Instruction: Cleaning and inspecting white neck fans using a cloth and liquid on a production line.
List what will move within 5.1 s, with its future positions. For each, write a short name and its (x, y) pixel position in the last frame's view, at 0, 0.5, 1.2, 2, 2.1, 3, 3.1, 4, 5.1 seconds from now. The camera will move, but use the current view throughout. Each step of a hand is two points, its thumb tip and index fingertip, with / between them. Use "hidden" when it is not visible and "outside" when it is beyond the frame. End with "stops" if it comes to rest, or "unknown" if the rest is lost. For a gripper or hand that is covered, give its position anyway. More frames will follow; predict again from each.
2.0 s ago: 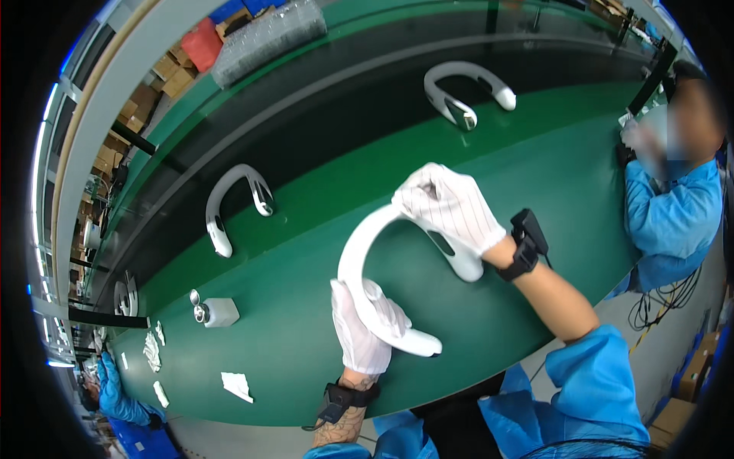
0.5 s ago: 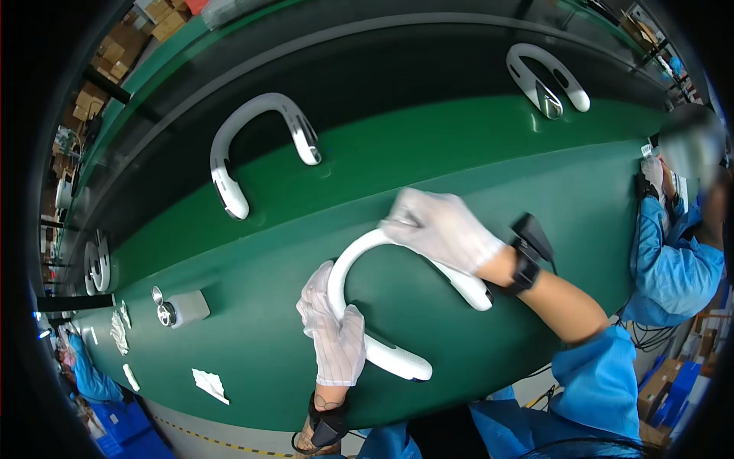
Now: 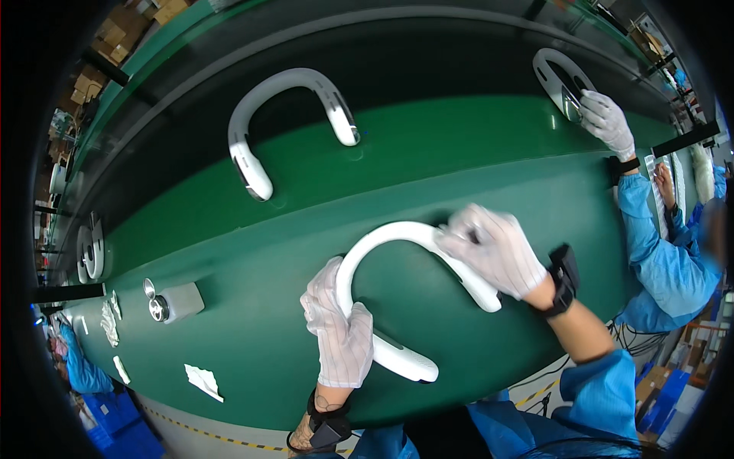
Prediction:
white neck fan: (384, 234) (383, 237) (367, 245) (367, 230) (379, 226) (366, 314) (381, 313) (377, 319) (387, 367)
small white cleaning cloth: (442, 235) (412, 216) (375, 220) (402, 264) (434, 259) (428, 271) (432, 271) hidden (443, 371)
left hand: (358, 312)/(341, 263) (357, 310)/(341, 263) (354, 307)/(339, 267) (338, 279)/(335, 244) (336, 274)/(334, 238) (373, 352)/(340, 342) (383, 369)/(336, 349) (373, 370)/(305, 339) (389, 395)/(369, 380)
right hand: (441, 242)/(461, 238) (411, 234)/(427, 226) (392, 232)/(384, 231) (424, 273)/(411, 245) (448, 272)/(434, 243) (439, 278)/(436, 269) (433, 271)/(428, 263) (429, 250)/(437, 256) (455, 372)/(463, 354)

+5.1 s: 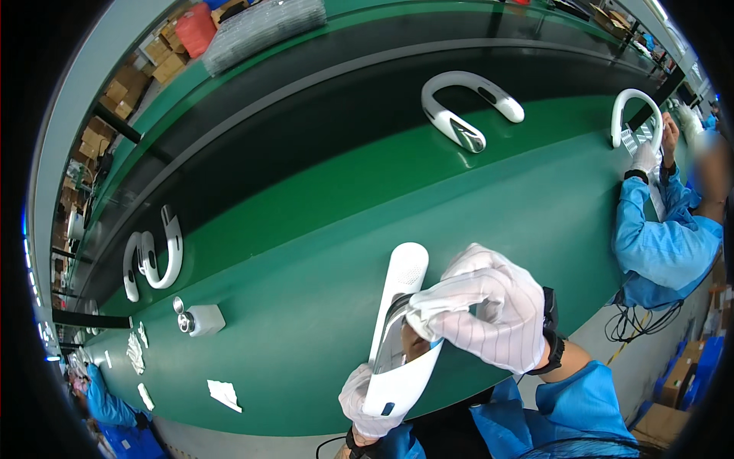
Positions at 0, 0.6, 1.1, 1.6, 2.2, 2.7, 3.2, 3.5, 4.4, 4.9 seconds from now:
white neck fan: (396, 361) (396, 362) (409, 359) (414, 370) (375, 362) (357, 390) (333, 392) (334, 396) (332, 386) (374, 188)
small white cleaning cloth: (417, 316) (403, 353) (419, 269) (412, 280) (368, 360) (342, 433) (329, 377) (320, 369) (353, 368) (403, 326)
left hand: (401, 390)/(380, 373) (421, 377)/(407, 382) (419, 374)/(404, 377) (424, 381)/(409, 384) (405, 384)/(377, 375) (341, 410)/(304, 398) (287, 376)/(266, 359) (285, 367)/(261, 350) (282, 348)/(268, 334) (313, 198)/(314, 196)
right hand: (429, 318)/(429, 296) (425, 342)/(419, 341) (427, 291)/(429, 286) (426, 268)/(422, 274) (376, 374)/(369, 357) (361, 420)/(346, 414) (333, 382)/(331, 370) (325, 384)/(320, 372) (349, 373)/(355, 372) (406, 323)/(413, 327)

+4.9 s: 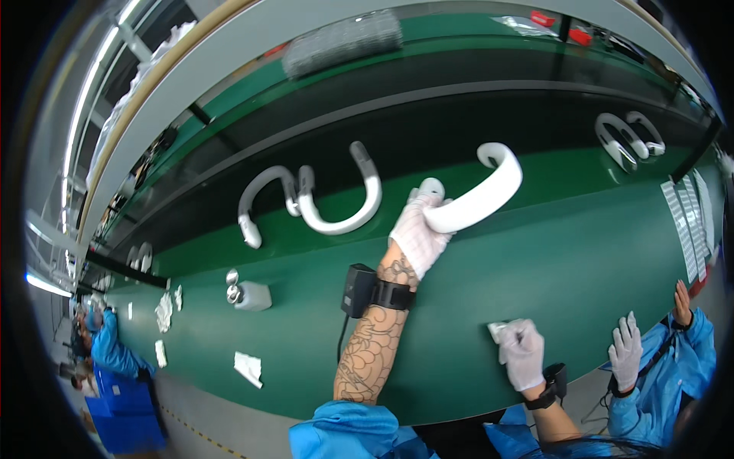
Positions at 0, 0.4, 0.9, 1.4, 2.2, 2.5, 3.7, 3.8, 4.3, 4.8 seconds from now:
white neck fan: (487, 199) (468, 156) (494, 217) (508, 228) (495, 135) stops
white neck fan: (343, 226) (343, 226) (343, 226) (343, 226) (343, 226) (401, 209) (354, 357) (352, 357) (354, 358) (357, 361)
small white cleaning cloth: (498, 332) (469, 337) (494, 333) (502, 328) (494, 337) (461, 343) (402, 278) (398, 311) (389, 348) (395, 342)
left hand: (437, 193)/(436, 192) (429, 151)/(436, 150) (458, 171)/(465, 165) (471, 199)/(482, 196) (482, 164)/(472, 136) (415, 225)/(411, 214) (396, 374)/(386, 354) (395, 371)/(384, 354) (384, 368)/(381, 352) (378, 385)/(376, 354)
right hand: (502, 328)/(506, 334) (470, 338)/(482, 340) (504, 327)/(495, 314) (507, 327)/(506, 311) (496, 331)/(493, 336) (463, 342)/(475, 343) (408, 292)/(404, 281) (406, 317)/(399, 310) (404, 344)/(396, 340) (405, 342)/(399, 339)

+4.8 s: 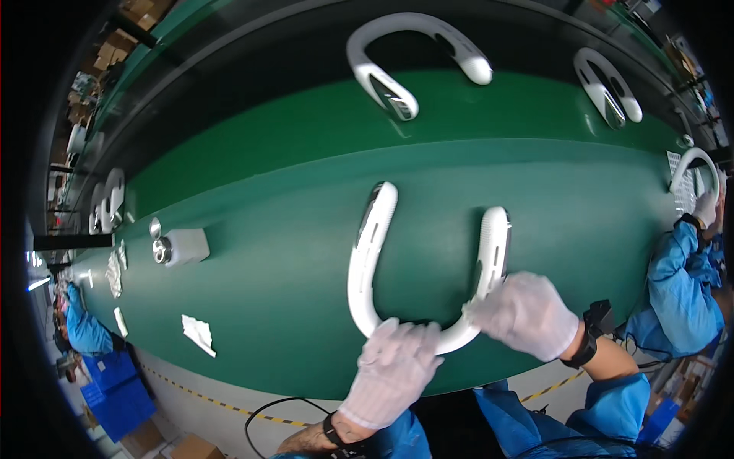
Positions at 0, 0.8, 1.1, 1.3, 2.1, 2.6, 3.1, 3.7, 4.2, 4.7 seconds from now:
small white cleaning cloth: (471, 311) (350, 233) (359, 219) (358, 224) (364, 195) (345, 230) (342, 268) (343, 274) (355, 217) (346, 252)
left hand: (431, 365)/(437, 328) (441, 352)/(450, 323) (440, 348)/(447, 323) (444, 351)/(451, 324) (436, 344)/(441, 314) (436, 345)/(441, 314) (439, 346)/(442, 316) (441, 345)/(446, 316) (444, 343)/(450, 314) (463, 375)/(469, 365)
right hand: (487, 311)/(477, 307) (373, 241)/(363, 240) (385, 225)/(365, 217) (376, 256)/(366, 256) (369, 208)/(380, 204) (364, 249)/(353, 243) (369, 272)/(355, 266) (372, 277)/(364, 273) (374, 231)/(366, 223) (364, 268)/(349, 265)

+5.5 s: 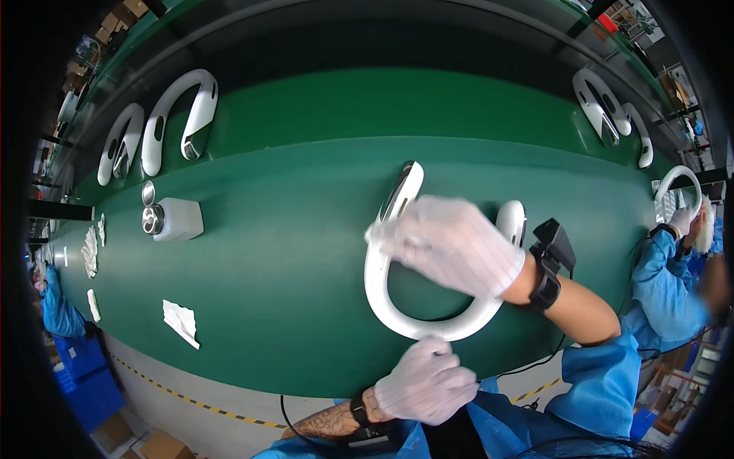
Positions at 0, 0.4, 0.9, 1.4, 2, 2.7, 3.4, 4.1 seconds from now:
white neck fan: (427, 329) (424, 327) (409, 326) (381, 310) (417, 298) (439, 243) (471, 220) (436, 211)
small white cleaning cloth: (376, 235) (397, 332) (411, 336) (340, 302) (437, 308) (512, 193) (396, 306) (477, 229)
left hand: (460, 387)/(467, 380) (384, 245)/(409, 189) (363, 259)/(382, 251) (356, 260)/(367, 258) (371, 256)/(373, 259) (429, 286)/(404, 267) (432, 291)/(408, 272) (426, 274)/(394, 259)
right hand: (397, 255)/(385, 249) (427, 339)/(412, 331) (434, 342)/(421, 335) (360, 307)/(360, 303) (453, 315)/(449, 314) (511, 211)/(528, 196) (454, 309)/(454, 293) (475, 248)/(501, 239)

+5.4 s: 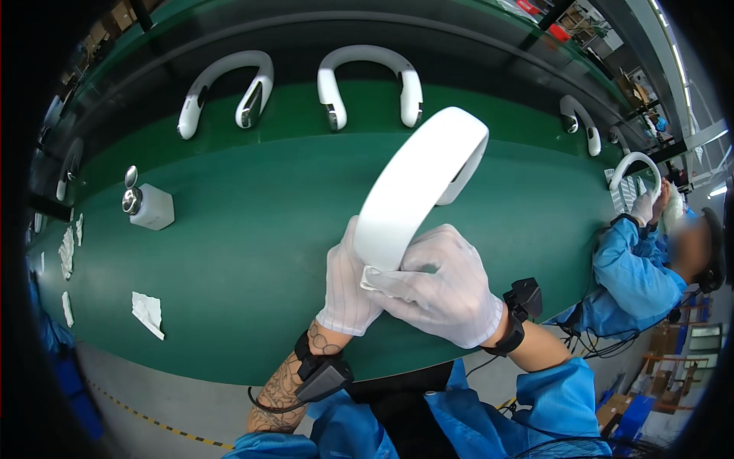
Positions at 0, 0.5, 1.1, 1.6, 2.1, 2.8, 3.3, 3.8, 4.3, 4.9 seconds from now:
white neck fan: (415, 181) (408, 196) (458, 207) (433, 214) (418, 237) (396, 243) (405, 245) (395, 281) (407, 286) (364, 258)
small white cleaning cloth: (373, 279) (446, 284) (464, 288) (437, 295) (420, 295) (413, 295) (456, 266) (362, 223) (372, 223) (367, 182)
left hand: (410, 261)/(379, 235) (444, 288)/(415, 212) (485, 277)/(469, 216) (460, 268)/(435, 237) (441, 318)/(413, 242) (396, 329)/(383, 257) (405, 338)/(413, 293) (427, 335)/(434, 314) (430, 344)/(441, 317) (416, 322)/(408, 310)
right hand: (385, 290)/(379, 280) (427, 303)/(442, 266) (455, 290)/(477, 274) (435, 300)/(449, 282) (413, 300)/(424, 283) (404, 292)/(410, 279) (449, 272)/(451, 260) (386, 226)/(395, 205) (393, 226)/(396, 213) (406, 163)/(382, 170)

